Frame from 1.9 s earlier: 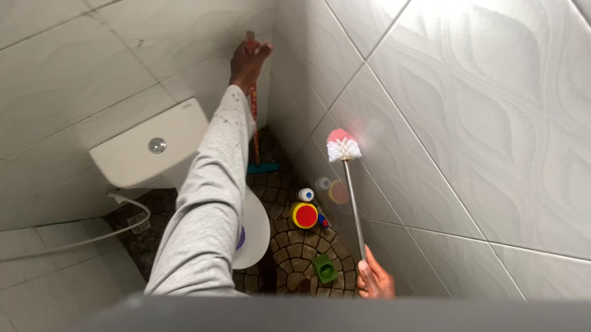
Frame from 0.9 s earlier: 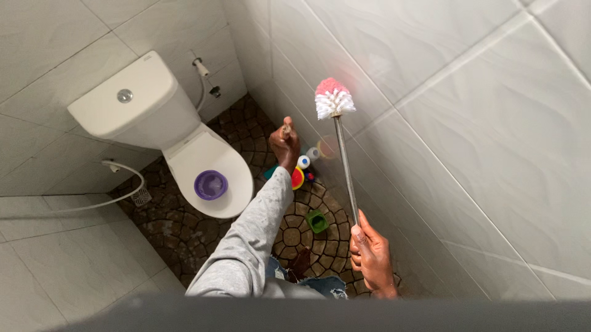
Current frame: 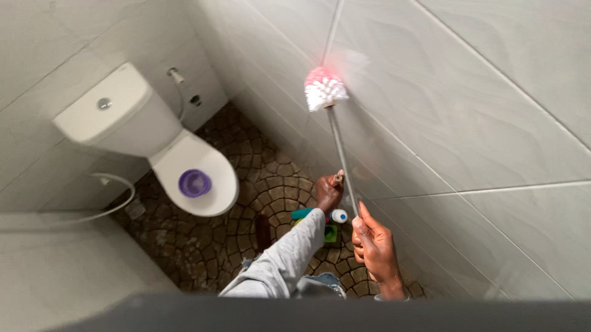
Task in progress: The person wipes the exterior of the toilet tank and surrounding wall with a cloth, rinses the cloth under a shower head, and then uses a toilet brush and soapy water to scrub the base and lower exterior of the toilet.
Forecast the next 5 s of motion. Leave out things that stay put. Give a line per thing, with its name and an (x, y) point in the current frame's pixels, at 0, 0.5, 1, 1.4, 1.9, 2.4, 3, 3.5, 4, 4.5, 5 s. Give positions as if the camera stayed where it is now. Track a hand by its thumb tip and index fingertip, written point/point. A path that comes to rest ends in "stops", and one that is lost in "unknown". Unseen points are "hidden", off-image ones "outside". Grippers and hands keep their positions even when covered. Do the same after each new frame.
pink and white toilet brush with metal handle: (339, 148) (342, 136) (302, 151) (244, 140) (256, 139) (258, 133) (256, 95) (204, 68) (212, 56) (207, 55) (206, 62)
teal floor brush with red patterned handle: (323, 198) (339, 198) (302, 171) stops
purple plastic bowl: (195, 183) (195, 183) (195, 183) (195, 183) (213, 179) (208, 173) (202, 85) (222, 158) (218, 168) stops
left hand: (340, 174)/(337, 186) (378, 193)/(369, 190) (315, 204)/(303, 210) (213, 196)/(211, 207) (221, 195)/(221, 199) (214, 187)/(211, 185) (211, 98)/(208, 99) (226, 169)/(221, 170) (208, 193)/(222, 194) (160, 131)/(150, 129) (163, 94)/(147, 82)
right hand: (358, 223)/(357, 202) (358, 219)/(358, 198) (323, 209)/(324, 189) (268, 186)/(273, 173) (269, 178)/(277, 172) (274, 167)/(279, 162) (273, 116)/(282, 114) (230, 69)/(231, 72) (233, 43)/(234, 39) (233, 45)/(230, 45) (224, 47)/(229, 46)

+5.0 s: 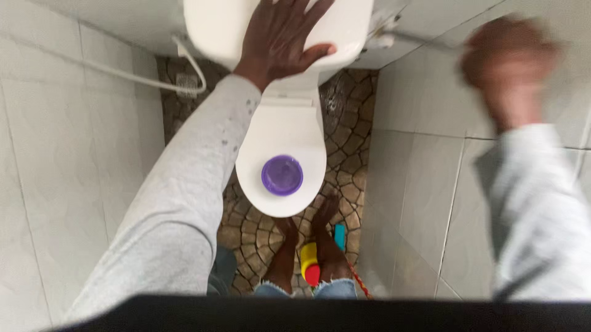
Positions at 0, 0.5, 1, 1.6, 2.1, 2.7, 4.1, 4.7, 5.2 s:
pink and white toilet brush with metal handle: (420, 41) (412, 49) (400, 88) (370, 99) (369, 105) (379, 106) (365, 87) (385, 91) (384, 79)
left hand: (333, 47)/outside (334, 50)/(327, 2) (329, 50)/(328, 8) (336, 41)/(341, 2) (339, 45)/(342, 3) (342, 46)/(347, 5) (346, 57)/(348, 18) stops
right hand: (471, 65)/(476, 70) (459, 95)/(462, 90) (391, 138)/(386, 135) (352, 139)/(349, 146) (347, 154)/(338, 161) (353, 142)/(344, 152) (374, 118)/(379, 122) (389, 124)/(381, 128) (373, 95)/(365, 90)

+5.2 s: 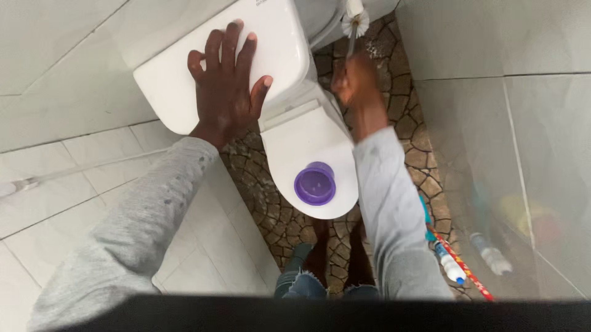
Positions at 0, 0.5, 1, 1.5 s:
pink and white toilet brush with metal handle: (352, 42) (340, 41) (356, 66) (357, 138)
right hand: (349, 66)/(338, 66) (345, 55)/(340, 58) (355, 112)/(347, 108) (327, 185)/(332, 187)

